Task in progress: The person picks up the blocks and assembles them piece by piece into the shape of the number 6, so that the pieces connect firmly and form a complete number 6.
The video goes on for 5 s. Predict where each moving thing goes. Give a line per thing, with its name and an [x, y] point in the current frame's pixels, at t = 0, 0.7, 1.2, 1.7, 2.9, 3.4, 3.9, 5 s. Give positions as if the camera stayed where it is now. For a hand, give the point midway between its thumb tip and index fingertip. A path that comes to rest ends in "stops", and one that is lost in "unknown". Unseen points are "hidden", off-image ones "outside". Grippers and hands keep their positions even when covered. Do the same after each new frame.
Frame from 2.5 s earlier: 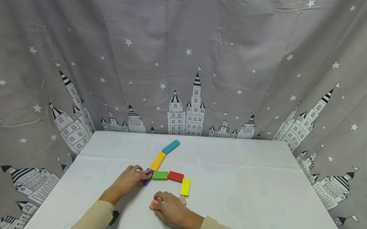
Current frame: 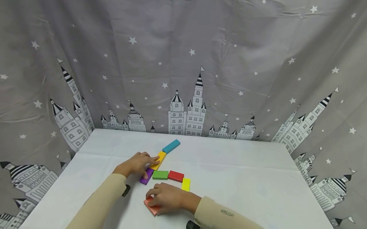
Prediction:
coral orange block: [152, 206] [141, 198] [140, 194] stops
natural wood block: hidden hidden hidden hidden [175, 205] [169, 206] [154, 209] [146, 207]
right hand: [144, 210] [133, 202] [132, 199] [132, 198] [167, 207] [160, 209] [145, 212] [137, 210]

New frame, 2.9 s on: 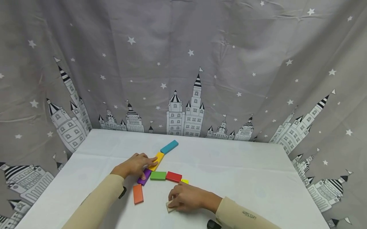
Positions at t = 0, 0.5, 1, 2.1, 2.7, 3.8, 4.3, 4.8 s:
natural wood block: [173, 205] [167, 207] [151, 210] [144, 208] stops
bright yellow block: [185, 182] [185, 182] [185, 182] [185, 182] [185, 182] [182, 194] [169, 200] [164, 202]
right hand: [164, 208] [158, 210] [142, 213] [134, 211] [141, 206] [172, 197] [160, 205] [154, 206]

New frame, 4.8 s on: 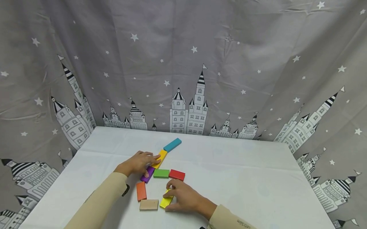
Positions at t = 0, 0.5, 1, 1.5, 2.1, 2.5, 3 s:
red block: [177, 175] [177, 175] [177, 176] [177, 176] [175, 180] stops
right hand: [157, 203] [156, 203] [169, 182] [171, 180] [166, 183] stops

